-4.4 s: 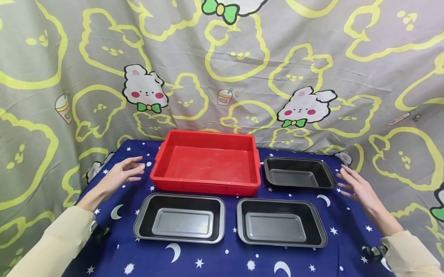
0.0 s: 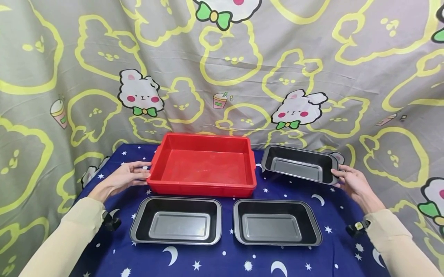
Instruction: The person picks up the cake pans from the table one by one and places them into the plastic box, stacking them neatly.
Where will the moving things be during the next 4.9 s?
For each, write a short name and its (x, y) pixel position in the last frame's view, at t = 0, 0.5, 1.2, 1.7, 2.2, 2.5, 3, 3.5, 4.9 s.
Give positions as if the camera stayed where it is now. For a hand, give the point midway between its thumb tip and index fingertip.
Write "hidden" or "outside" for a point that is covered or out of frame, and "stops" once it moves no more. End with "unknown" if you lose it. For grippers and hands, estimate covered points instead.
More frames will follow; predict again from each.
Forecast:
dark metal loaf pan: (300, 165) (293, 158) (282, 147) (265, 144) (247, 143) (236, 146) (225, 149) (216, 152) (197, 160)

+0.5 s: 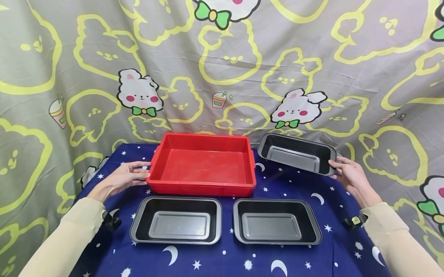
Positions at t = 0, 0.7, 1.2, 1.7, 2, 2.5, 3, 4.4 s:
dark metal loaf pan: (292, 157) (282, 146) (265, 143) (246, 142) (235, 145) (224, 148) (215, 151) (197, 160)

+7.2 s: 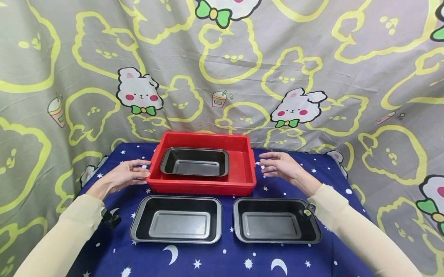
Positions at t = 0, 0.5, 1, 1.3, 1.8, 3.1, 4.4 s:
right hand: (261, 160) (287, 165) (306, 178) (316, 186) (326, 202) (314, 215) (311, 214)

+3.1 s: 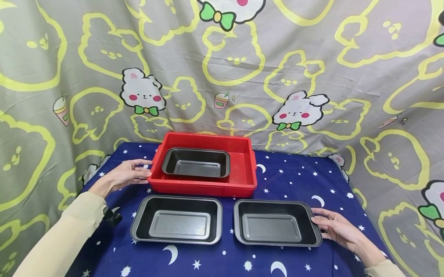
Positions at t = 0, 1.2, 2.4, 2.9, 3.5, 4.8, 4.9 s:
dark metal loaf pan: (277, 223) (277, 223) (278, 221) (280, 221) (280, 212) (266, 168) (264, 166)
right hand: (315, 218) (311, 217) (315, 213) (319, 212) (321, 205) (309, 167) (307, 165)

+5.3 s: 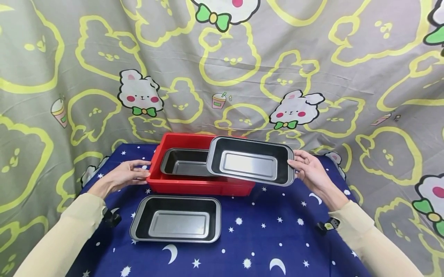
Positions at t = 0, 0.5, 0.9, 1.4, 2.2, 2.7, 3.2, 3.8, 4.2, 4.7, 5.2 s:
dark metal loaf pan: (251, 161) (240, 158) (230, 156) (220, 156) (203, 156) (199, 158) (196, 160) (194, 161) stops
right hand: (290, 158) (278, 153) (268, 151) (256, 149) (236, 150) (231, 152) (227, 154) stops

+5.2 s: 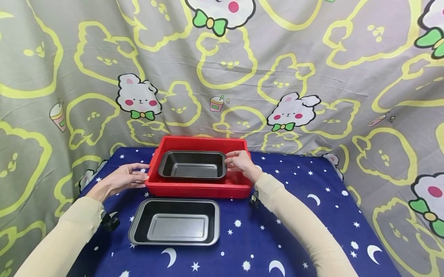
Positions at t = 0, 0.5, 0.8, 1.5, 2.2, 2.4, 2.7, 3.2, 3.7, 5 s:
right hand: (225, 159) (231, 156) (238, 159) (246, 177) (236, 204) (228, 209) (221, 213) (214, 215) (214, 215) (221, 216)

